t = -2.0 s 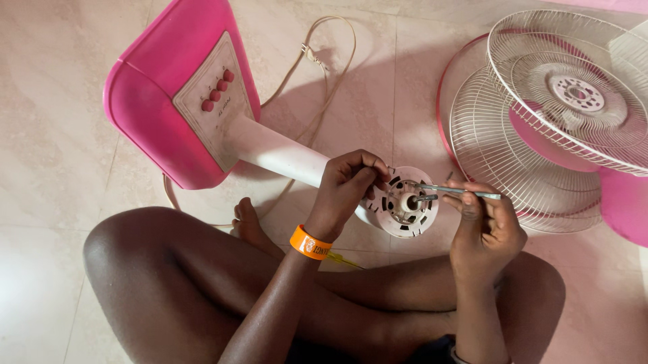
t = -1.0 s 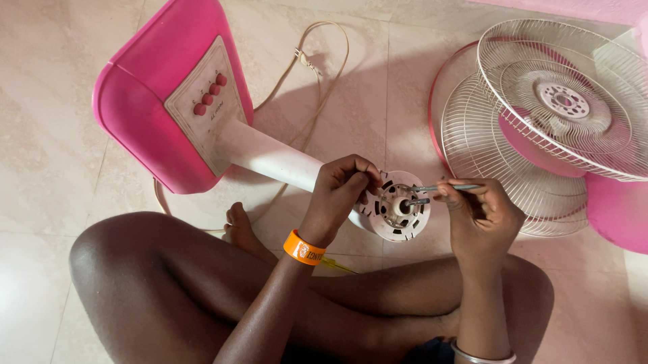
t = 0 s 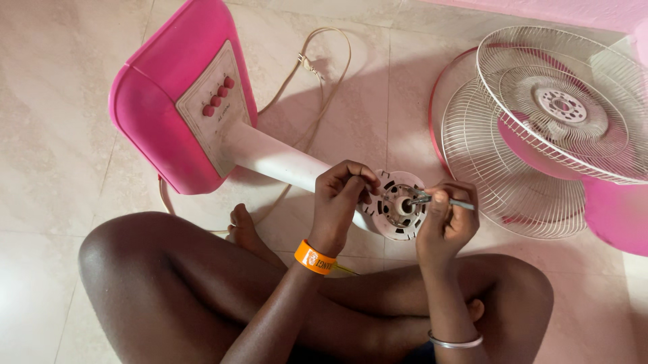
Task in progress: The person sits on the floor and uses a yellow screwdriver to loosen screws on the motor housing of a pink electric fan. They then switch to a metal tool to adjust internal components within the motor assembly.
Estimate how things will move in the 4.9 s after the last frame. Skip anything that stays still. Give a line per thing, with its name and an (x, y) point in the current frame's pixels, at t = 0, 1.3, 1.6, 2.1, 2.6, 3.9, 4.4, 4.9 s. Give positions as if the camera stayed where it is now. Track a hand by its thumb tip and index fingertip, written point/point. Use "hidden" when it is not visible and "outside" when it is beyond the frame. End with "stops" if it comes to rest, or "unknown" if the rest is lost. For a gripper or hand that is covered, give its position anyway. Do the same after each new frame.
pink and white table fan body: (246, 145) (239, 144) (225, 138) (212, 109) (178, 139) (218, 121) (220, 123) (236, 127)
thin metal tool: (449, 201) (446, 245) (452, 223) (423, 210) hidden (405, 214) (395, 230) (401, 245)
left hand: (362, 179)/(372, 179) (301, 156)/(293, 154) (295, 149)/(292, 143) (307, 154)/(303, 122) (275, 216)/(302, 148) (259, 140)/(272, 122) (264, 136)/(273, 128) (276, 135)/(278, 134)
right hand: (440, 191)/(430, 196) (437, 227)/(419, 229) (459, 214)/(440, 213) (419, 198)/(393, 186) (396, 210)/(379, 200) (407, 204)/(375, 200) (406, 206)/(376, 207) (411, 216)/(395, 228)

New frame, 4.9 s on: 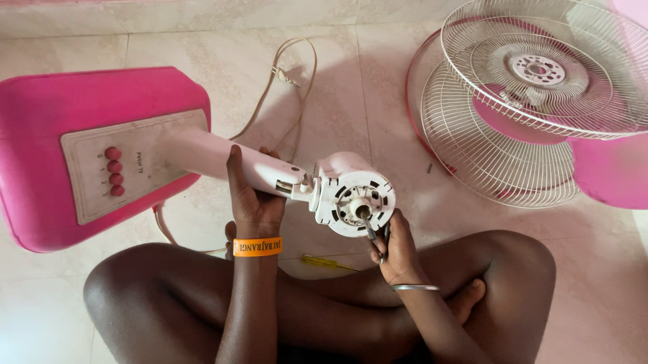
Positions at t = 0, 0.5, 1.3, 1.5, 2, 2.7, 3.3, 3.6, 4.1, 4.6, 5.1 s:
pink and white table fan body: (197, 152) (213, 153) (214, 154) (214, 156) (216, 157) (211, 164) stops
thin metal tool: (386, 238) (394, 226) (402, 225) (400, 225) (421, 192) (422, 195) (429, 189) (419, 188) (414, 183) (413, 181) (418, 184)
left hand: (234, 153)/(245, 149) (242, 152)/(261, 152) (257, 154)/(275, 160) (257, 156)/(274, 161) (256, 157)/(270, 161) (254, 162)/(269, 167) (262, 165)/(270, 167) (250, 164)/(261, 164) (234, 167)/(248, 163) (319, 153)/(319, 142) (317, 146)/(316, 160)
right hand: (392, 206)/(378, 221) (395, 217)/(381, 233) (396, 222)/(387, 236) (394, 219)/(384, 235) (418, 193)/(406, 203) (401, 186)/(393, 185) (410, 188)/(401, 186) (398, 183)/(394, 186) (388, 180)/(387, 183) stops

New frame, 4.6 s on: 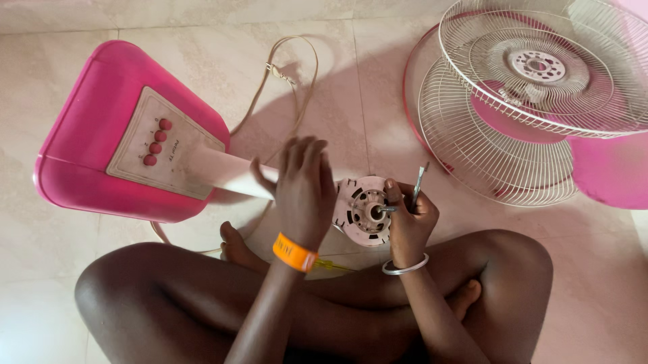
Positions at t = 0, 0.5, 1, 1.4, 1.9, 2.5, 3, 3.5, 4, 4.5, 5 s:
thin metal tool: (417, 187) (422, 190) (410, 182) (412, 179) (411, 176) (404, 175) (408, 171) (401, 174) stops
left hand: (323, 159)/(323, 148) (321, 150)/(319, 164) (316, 150)/(312, 165) (342, 199)/(348, 180) (344, 216)/(349, 195) (350, 248)/(349, 176) (357, 249)/(352, 172) (359, 254)/(357, 171) (368, 254)/(370, 172) (366, 251)/(370, 173) (366, 261)/(369, 170)
right hand: (391, 186)/(388, 189) (394, 185)/(392, 188) (383, 176)/(382, 182) (385, 173)/(384, 181) (401, 181)/(384, 185) (396, 183)/(385, 183) (399, 179)/(386, 178) (393, 182)/(381, 183) (392, 182)/(380, 182) (392, 179)/(374, 182) (394, 179)/(380, 187)

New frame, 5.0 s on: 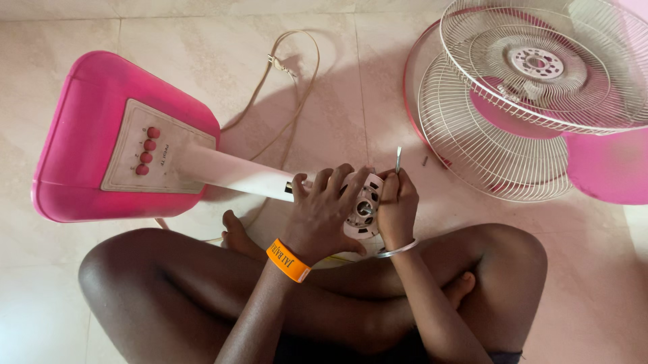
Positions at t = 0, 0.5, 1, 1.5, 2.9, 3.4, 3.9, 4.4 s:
thin metal tool: (397, 165) (396, 171) (384, 171) (380, 164) (374, 171) (382, 173) (394, 175) (385, 182)
left hand: (364, 256)/(367, 165) (353, 245)/(364, 169) (361, 257)/(361, 175) (360, 253)/(359, 168) (366, 247)/(366, 179) (363, 249)/(365, 179) (354, 252)/(367, 183) (354, 257)/(369, 182)
right hand: (393, 174)/(378, 182) (383, 183)/(372, 183) (371, 189)/(365, 195) (356, 199)/(351, 203) (359, 196)/(354, 196) (366, 195)/(362, 195) (377, 193)/(380, 192) (384, 191)/(385, 190)

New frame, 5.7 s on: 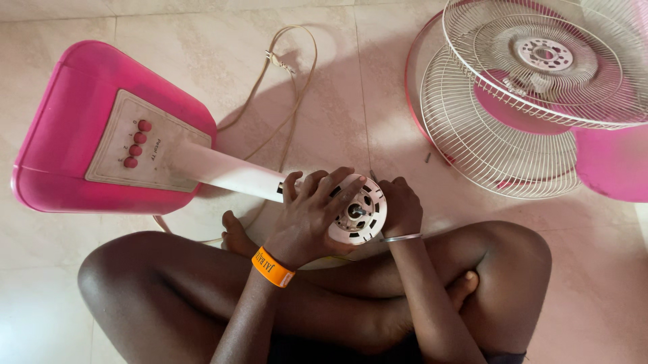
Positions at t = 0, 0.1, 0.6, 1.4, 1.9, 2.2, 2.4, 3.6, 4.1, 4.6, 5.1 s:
right hand: (367, 196)/(376, 196) (367, 195)/(376, 195) (385, 186)/(390, 180) (368, 222)/(369, 208) (370, 220)/(368, 207) (374, 219)/(375, 212) (374, 220)/(371, 209) (371, 211)/(375, 199) (394, 195)/(387, 196) (384, 191)/(381, 187) (372, 194)/(357, 174)

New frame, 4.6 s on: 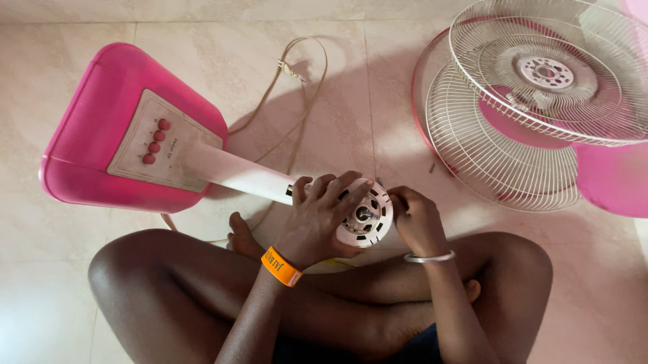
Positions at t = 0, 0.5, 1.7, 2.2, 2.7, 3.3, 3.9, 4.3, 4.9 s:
left hand: (359, 248)/(370, 181) (359, 251)/(368, 180) (372, 225)/(368, 183) (369, 227)/(364, 201) (368, 225)/(366, 200) (365, 221)/(365, 199) (367, 228)/(367, 202) (361, 231)/(358, 174) (269, 180)/(278, 186)
right hand: (389, 197)/(386, 193) (378, 199)/(364, 180) (376, 212)/(364, 179) (374, 212)/(364, 179) (381, 197)/(365, 178) (394, 185)/(369, 183) (394, 184)/(367, 183) (396, 182)/(368, 184) (397, 185)/(377, 181)

